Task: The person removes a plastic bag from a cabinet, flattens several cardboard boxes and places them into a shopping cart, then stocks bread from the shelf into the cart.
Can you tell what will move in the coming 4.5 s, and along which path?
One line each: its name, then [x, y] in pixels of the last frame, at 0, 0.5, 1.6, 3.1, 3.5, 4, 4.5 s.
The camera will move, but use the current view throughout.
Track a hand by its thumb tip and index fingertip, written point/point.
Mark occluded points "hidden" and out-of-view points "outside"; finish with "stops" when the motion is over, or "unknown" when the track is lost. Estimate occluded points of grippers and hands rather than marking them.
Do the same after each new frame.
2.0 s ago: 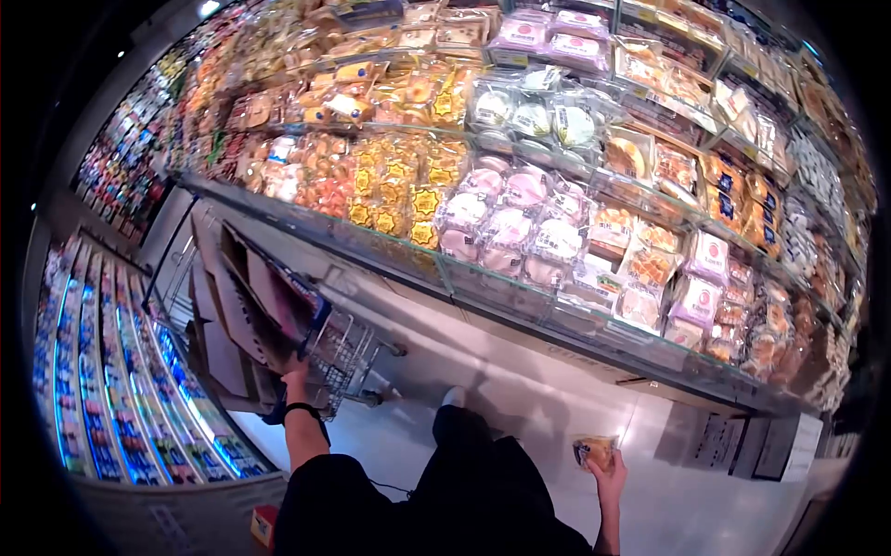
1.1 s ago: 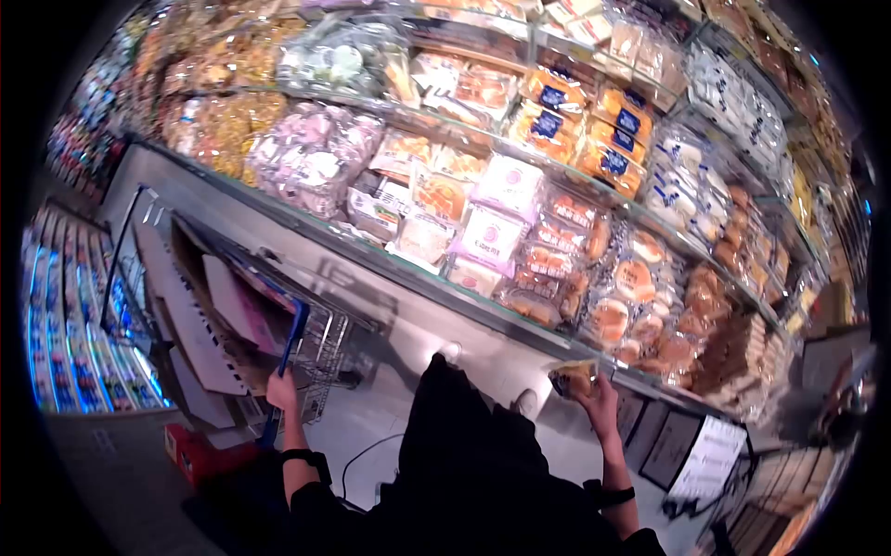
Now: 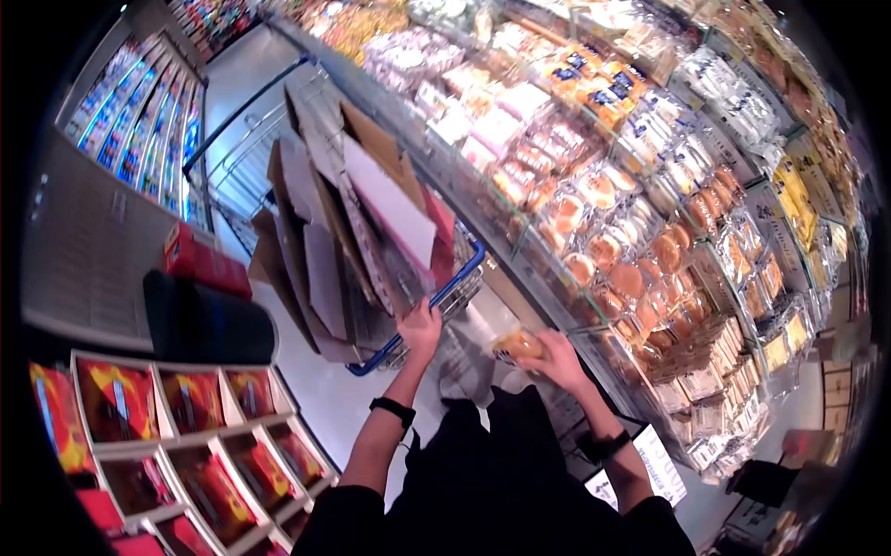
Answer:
blue-rimmed wire shopping cart: [348, 222] [442, 304] [442, 304] [468, 274] [458, 275] [448, 272] [448, 272]
stack of flattened cardboard boxes: [351, 229] [369, 278] [365, 297] [384, 264] [385, 264] [394, 271] [392, 267]
small cake in clear wrapper: [518, 346] [483, 347] [494, 365] hidden [506, 332] hidden hidden
small cake in clear wrapper: hidden hidden hidden [663, 321] [674, 335] [527, 313] hidden
left hand: [431, 304]/[426, 304] [440, 358]/[426, 338] [394, 354]/[387, 345] [496, 297]/[482, 287] [500, 296]/[481, 279] [431, 296]/[418, 290] [456, 313]/[422, 304]
right hand: [522, 360]/[535, 335] [504, 360]/[502, 336] [512, 373]/[504, 353] [639, 325]/[660, 314] [664, 345]/[681, 347] [550, 324]/[556, 312] [644, 337]/[649, 331]

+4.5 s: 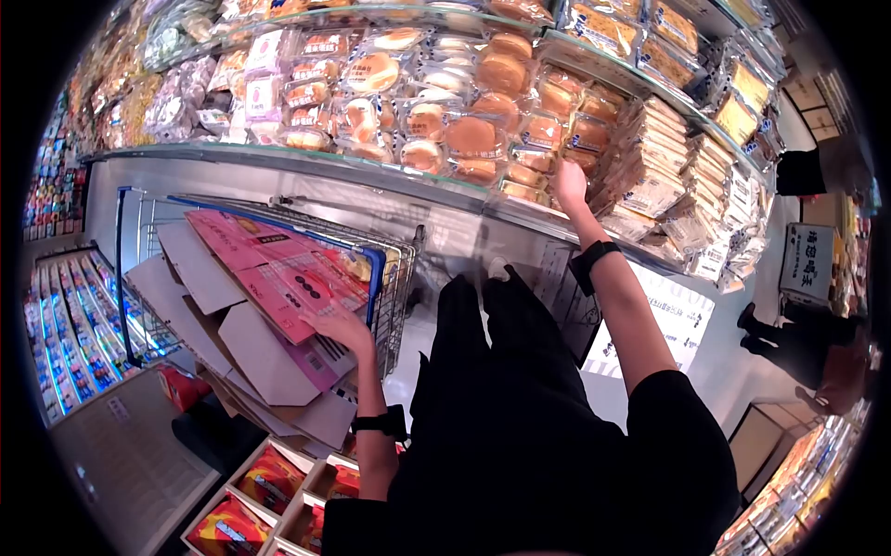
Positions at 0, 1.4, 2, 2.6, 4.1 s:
small cake in clear wrapper: [564, 172] [333, 260] [333, 260] hidden hidden
small cake in clear wrapper: hidden [540, 172] [564, 176] [335, 261] hidden
right hand: [556, 170]/[559, 161] [546, 171]/[546, 168] [573, 168]/[575, 175] [455, 203]/[458, 199] [519, 184]/[523, 182]

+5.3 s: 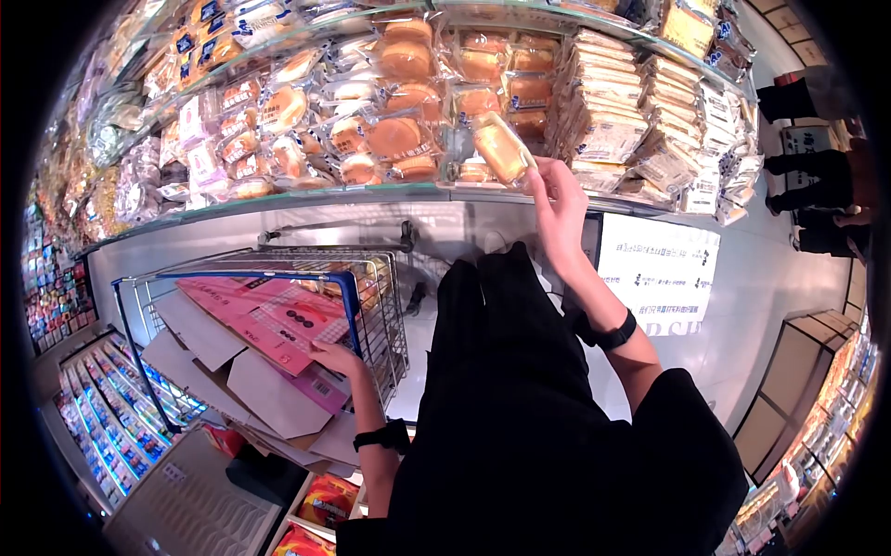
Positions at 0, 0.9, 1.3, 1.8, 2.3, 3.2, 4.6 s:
small cake in clear wrapper: [501, 149] [373, 214] [451, 179] [421, 244] [587, 290] [716, 362] [707, 308]
white and blue Horsh cake carton: [651, 275] [651, 275] [651, 275] [651, 275] [651, 275] [653, 280] [683, 287]
left hand: [313, 337]/[310, 340] [310, 343]/[308, 341] [310, 343]/[306, 341] [318, 334]/[314, 332] [445, 248]/[435, 236] [637, 266]/[634, 244] [641, 273]/[639, 267]
right hand: [532, 168]/[535, 172] [415, 215]/[420, 212] [485, 183]/[483, 183] [463, 241]/[467, 237] [606, 311]/[604, 307] [713, 376]/[711, 373] [712, 320]/[707, 319]

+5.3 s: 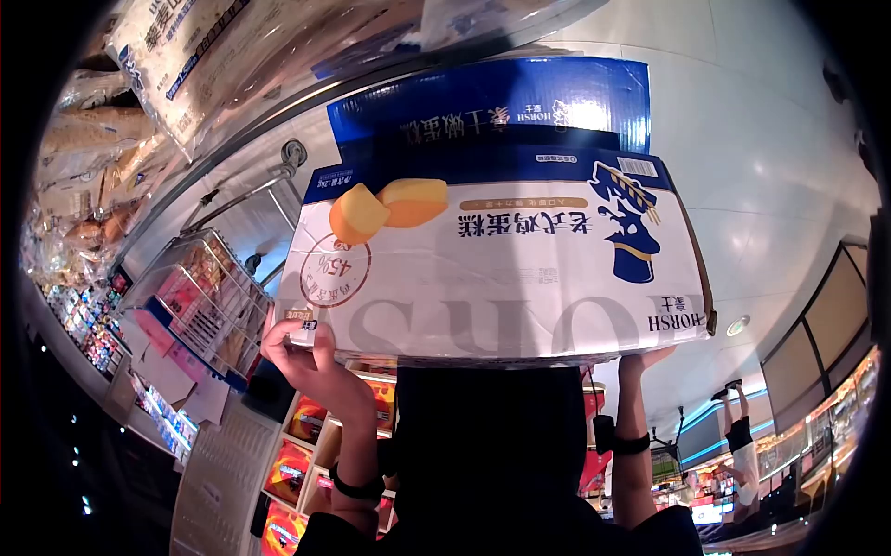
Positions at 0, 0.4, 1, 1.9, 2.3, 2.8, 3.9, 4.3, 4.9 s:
stack of flattened cardboard boxes: [174, 354] [174, 354] [174, 354] [174, 354] [174, 354] [174, 354] [171, 398] [168, 407] [164, 427]
small cake in clear wrapper: hidden hidden [726, 275] [200, 410] [183, 408] [166, 379] [150, 363] [147, 366] [204, 429]
white and blue Horsh cake carton: [494, 257] [491, 264] [486, 255] [214, 421] [214, 421] [214, 421] hidden hidden hidden
left hand: [316, 325]/[296, 319] [324, 330]/[299, 325] [324, 302]/[316, 280] [193, 407]/[183, 393] [180, 408]/[178, 397] [182, 401]/[180, 396] [202, 417]/[201, 417] [195, 411]/[193, 409] [208, 431]/[210, 412]
right hand: [651, 319]/[671, 308] [649, 319]/[667, 305] [727, 322]/[720, 308] [199, 414]/[204, 412] [173, 404]/[177, 403] [153, 375]/[153, 367] [135, 365]/[139, 361] [133, 369]/[136, 366] [189, 430]/[191, 429]

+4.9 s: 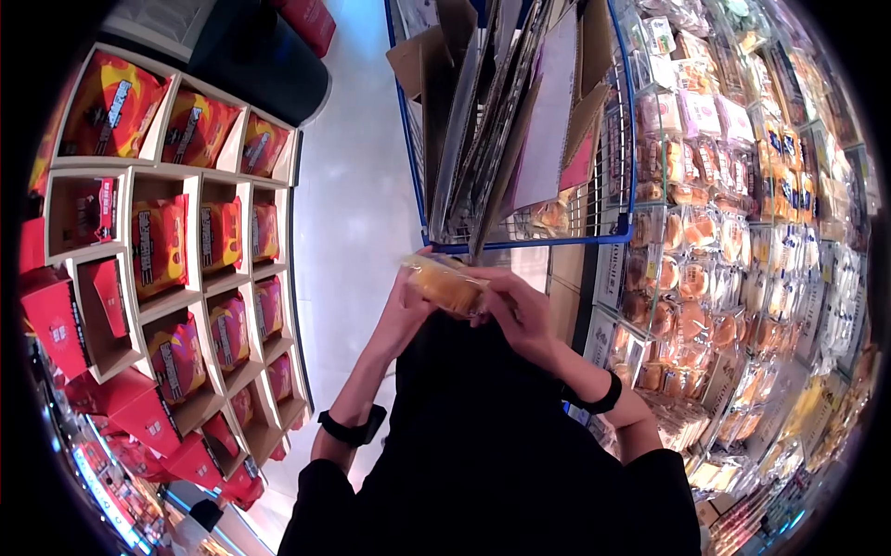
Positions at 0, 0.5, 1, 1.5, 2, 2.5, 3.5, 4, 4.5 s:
stack of flattened cardboard boxes: [504, 125] [504, 125] [517, 102] [520, 115] [568, 114] [568, 114] [560, 114] [546, 123] [520, 127]
small cake in clear wrapper: [445, 286] [371, 185] [443, 164] [441, 147] [398, 177] [561, 287] [666, 290] [572, 189] [572, 189]
left hand: [430, 286]/[430, 244] [346, 154]/[376, 137] [456, 133]/[458, 138] [448, 143]/[443, 128] [376, 150]/[374, 146] [556, 241]/[548, 240] [600, 232]/[597, 196] [549, 266]/[549, 253] [586, 216]/[585, 183]
right hand: [487, 293]/[481, 288] [578, 241]/[564, 241] [567, 237]/[557, 239] [585, 243]/[576, 247] [602, 256]/[592, 260] [593, 300]/[602, 256] [662, 303]/[659, 289] [586, 246]/[594, 239] [616, 219]/[614, 218]

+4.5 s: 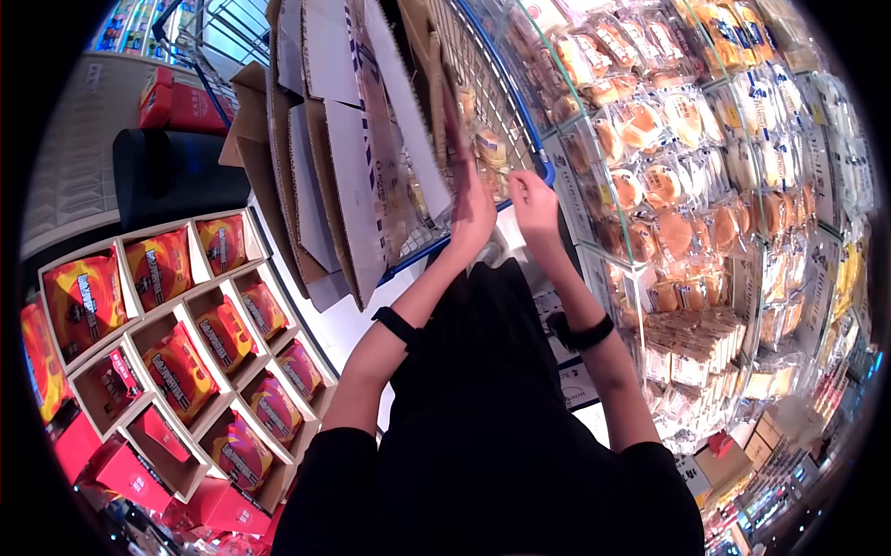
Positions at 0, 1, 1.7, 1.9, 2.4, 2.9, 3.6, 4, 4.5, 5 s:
stack of flattened cardboard boxes: [355, 146] [332, 145] [366, 158] [366, 158] [366, 158] [366, 158] [334, 144] [336, 118] [347, 108] [345, 144]
small cake in clear wrapper: hidden [483, 146] [559, 217] [552, 232] [544, 265] [568, 325] [372, 222] [325, 214] [354, 182] hidden
left hand: [486, 183]/[465, 150] [462, 185]/[441, 157] [498, 154]/[525, 136] [484, 168]/[512, 145] [465, 207]/[484, 182] [546, 326]/[564, 233] [484, 259]/[484, 231] [455, 226]/[443, 196] [460, 214]/[431, 185] [463, 214]/[450, 188]
right hand: [514, 173]/[513, 172] [491, 158]/[485, 148] [612, 255]/[630, 237] [620, 269]/[630, 260] [629, 286]/[634, 274] [603, 260]/[587, 261] [391, 214]/[396, 213] [379, 229]/[375, 215] [383, 215]/[393, 206] [428, 184]/[434, 178]

